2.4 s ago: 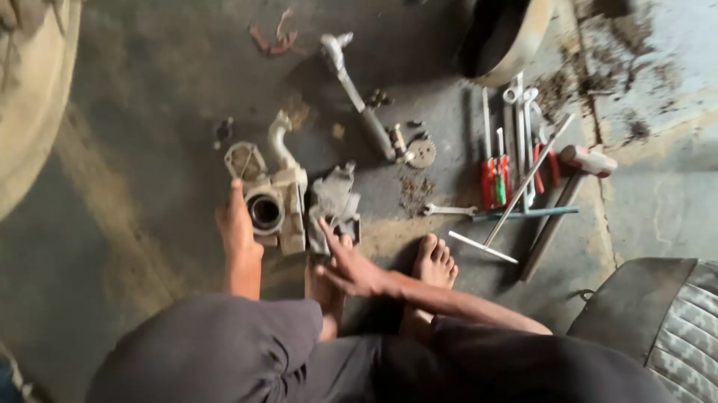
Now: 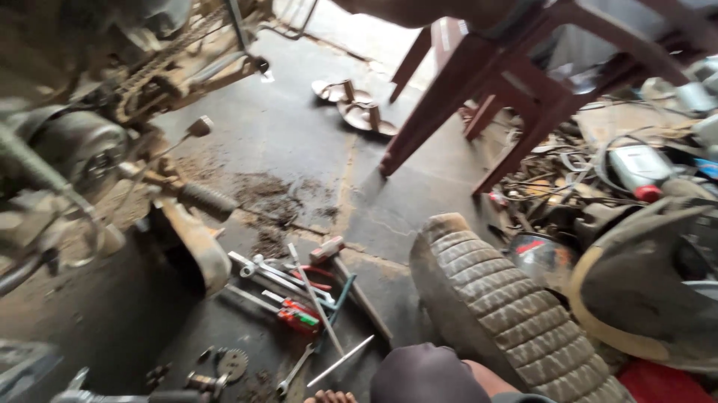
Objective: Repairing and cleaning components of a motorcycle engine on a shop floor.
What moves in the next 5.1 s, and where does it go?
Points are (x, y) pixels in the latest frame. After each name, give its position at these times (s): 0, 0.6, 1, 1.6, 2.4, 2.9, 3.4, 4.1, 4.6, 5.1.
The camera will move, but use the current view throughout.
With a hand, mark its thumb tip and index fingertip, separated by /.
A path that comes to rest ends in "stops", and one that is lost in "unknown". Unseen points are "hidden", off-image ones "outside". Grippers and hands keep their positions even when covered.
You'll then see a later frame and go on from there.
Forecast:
steel camshaft with bearing: (205, 382) (205, 382) (205, 382) (205, 382) (205, 382) (204, 369) (243, 364) outside outside outside

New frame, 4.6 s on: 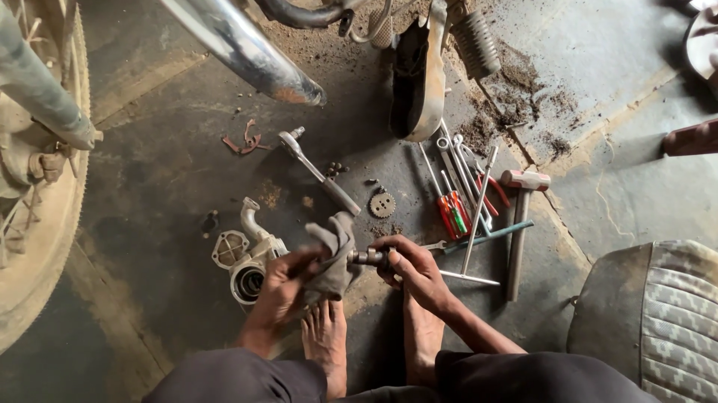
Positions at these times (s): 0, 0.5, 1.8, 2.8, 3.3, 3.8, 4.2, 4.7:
grey cloth rag: (331, 255) (340, 271) (340, 264) (331, 261) (332, 248) (369, 263) (363, 261) (330, 256)
steel camshaft with bearing: (371, 259) (359, 268) (362, 277) (394, 302) (397, 289) (423, 276) (432, 264) (363, 256)
left hand: (319, 271)/(327, 253) (335, 267)/(344, 254) (339, 293)/(326, 281) (307, 271)/(321, 249) (318, 257)/(309, 231) (355, 266)/(365, 226) (337, 260)/(340, 244) (308, 259)/(311, 241)
right hand: (392, 255)/(373, 248) (371, 268)/(360, 259) (365, 283)/(359, 267) (369, 283)/(366, 272) (370, 266)/(370, 267) (382, 263)/(398, 270) (388, 240)/(397, 252) (366, 241)/(362, 251)

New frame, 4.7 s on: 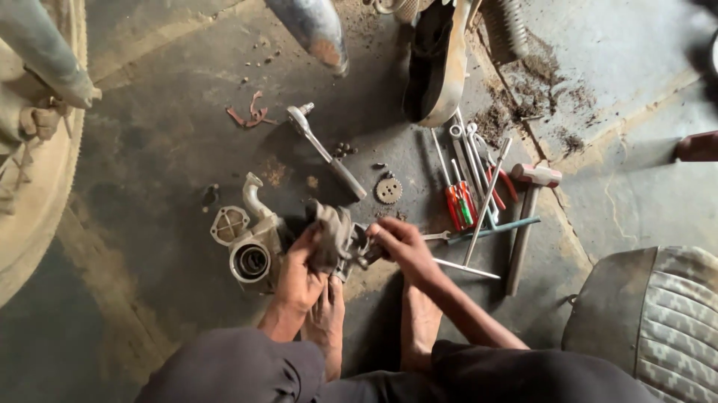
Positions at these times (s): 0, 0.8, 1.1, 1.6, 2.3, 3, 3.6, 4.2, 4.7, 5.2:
grey cloth rag: (334, 237) (334, 232) (334, 229) (338, 236) (335, 232) (334, 238) (337, 236) (337, 237) (334, 248) (336, 259)
steel camshaft with bearing: (368, 240) (365, 237) (365, 239) (357, 250) (362, 248) (359, 249) (366, 257) (362, 262) (360, 259) (366, 249)
left hand: (312, 239)/(315, 220) (333, 250)/(333, 221) (352, 247)/(347, 229) (332, 232)/(334, 234) (348, 256)/(347, 235) (333, 257)/(341, 242) (347, 262)/(344, 245) (345, 254)/(338, 254) (334, 248)/(339, 243) (335, 247)/(349, 248)
right hand: (374, 225)/(369, 235) (371, 233)/(364, 230) (369, 235)/(362, 232) (358, 255)/(353, 245) (367, 243)/(360, 248) (369, 246)/(365, 252) (362, 260)/(361, 259) (360, 275)/(353, 256) (362, 273)/(358, 251) (367, 260)/(367, 239)

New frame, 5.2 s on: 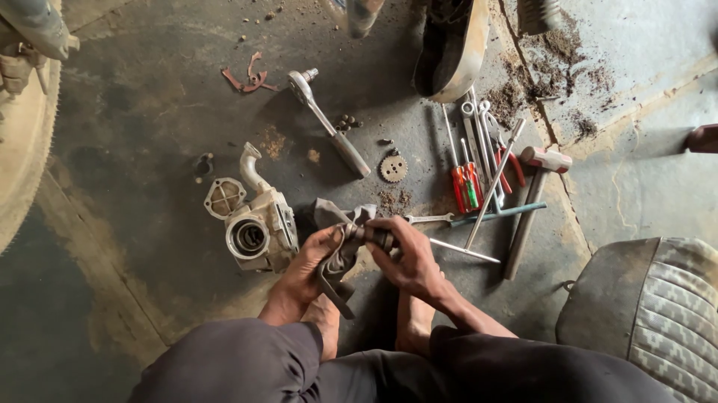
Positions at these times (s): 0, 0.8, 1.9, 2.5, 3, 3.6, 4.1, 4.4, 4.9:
grey cloth rag: (337, 244) (340, 229) (332, 225) stops
steel camshaft with bearing: (369, 235) (375, 235) (365, 243) (366, 243) (364, 244) (362, 258) (365, 251) (362, 256) (355, 250)
left hand: (337, 232)/(351, 233) (348, 243)/(352, 231) (353, 249)/(351, 230) (354, 244)/(353, 228) (357, 253)/(353, 229) (353, 228)/(348, 230) (346, 262)/(342, 236) (354, 263)/(352, 241) (345, 246)/(342, 238)
right hand: (370, 247)/(371, 225) (375, 243)/(371, 231) (366, 251)/(365, 234) (371, 246)/(365, 237) (383, 235)/(365, 236) (357, 274)/(370, 215) (361, 270)/(380, 205) (358, 279)/(372, 211) (355, 273)/(366, 212)

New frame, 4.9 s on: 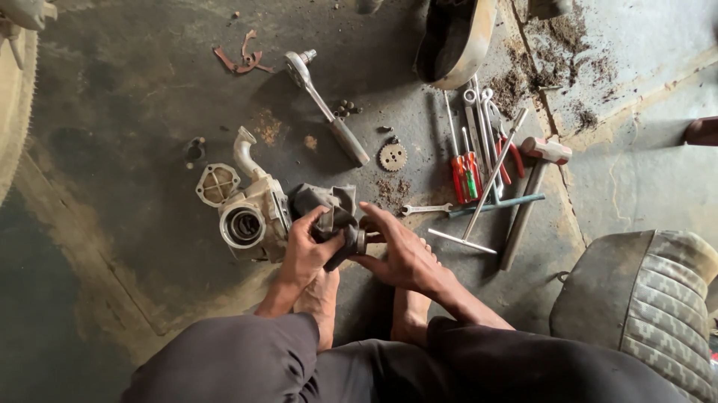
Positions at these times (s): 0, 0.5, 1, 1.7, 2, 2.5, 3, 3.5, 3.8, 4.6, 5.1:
steel camshaft with bearing: (356, 240) (360, 232) (359, 234) (360, 236) (368, 228) (359, 229) (358, 223) (368, 225) (381, 226) (386, 219) (376, 231)
left hand: (344, 235)/(342, 226) (339, 253)/(355, 232) (334, 248)/(348, 239) (332, 249)/(340, 239) (347, 244)/(353, 224) (348, 241)/(348, 229) (341, 236)/(339, 219) (345, 234)/(345, 218) (354, 235)/(352, 216) (359, 235)/(345, 187) (369, 237)/(367, 211)
right hand: (355, 262)/(368, 201) (366, 240)/(367, 220) (358, 252)/(363, 219) (364, 255)/(361, 221) (367, 247)/(372, 207) (366, 241)/(369, 215) (375, 229)/(367, 211) (369, 243)/(366, 209) (384, 245)/(382, 207) (397, 221)/(386, 195) (375, 246)/(375, 204)

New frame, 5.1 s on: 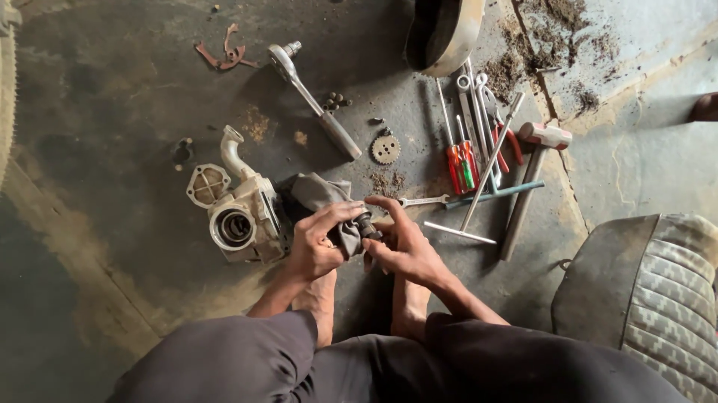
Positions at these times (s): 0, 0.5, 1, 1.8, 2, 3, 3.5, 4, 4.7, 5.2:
left hand: (361, 235)/(358, 208) (349, 220)/(342, 214) (347, 224)/(335, 205) (345, 226)/(330, 209) (350, 227)/(336, 209) (325, 224)/(322, 192) (338, 236)/(343, 235) (345, 230)/(345, 220) (340, 225)/(340, 220) (345, 224)/(343, 218)
right hand: (367, 243)/(366, 200) (366, 251)/(366, 209) (355, 237)/(361, 210) (349, 244)/(358, 212) (354, 235)/(363, 208) (364, 252)/(367, 237) (373, 240)/(363, 229) (370, 244)/(356, 236) (364, 234)/(362, 215) (371, 244)/(359, 236)

